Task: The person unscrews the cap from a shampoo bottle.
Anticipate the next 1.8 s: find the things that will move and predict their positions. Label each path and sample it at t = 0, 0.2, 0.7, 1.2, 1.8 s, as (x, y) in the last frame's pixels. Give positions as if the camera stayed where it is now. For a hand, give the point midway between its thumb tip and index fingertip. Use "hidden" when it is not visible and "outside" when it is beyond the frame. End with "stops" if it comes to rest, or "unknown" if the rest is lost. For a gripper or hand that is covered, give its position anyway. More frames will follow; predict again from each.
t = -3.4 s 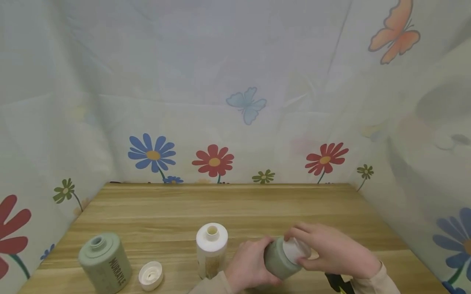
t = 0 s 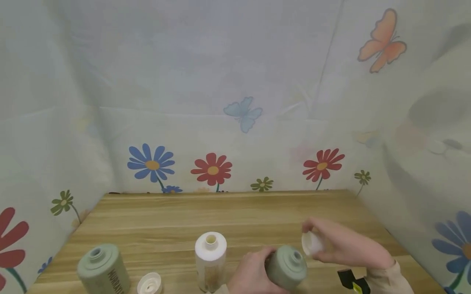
green shampoo bottle: (286, 268) (287, 267) (293, 265) (290, 261) (292, 258)
white bottle cap: (312, 243) (316, 238) (317, 247) (318, 262) (318, 265)
left hand: (282, 269) (283, 266) (291, 264) (288, 257) (290, 253)
right hand: (301, 243) (306, 238) (307, 250) (312, 258) (306, 259)

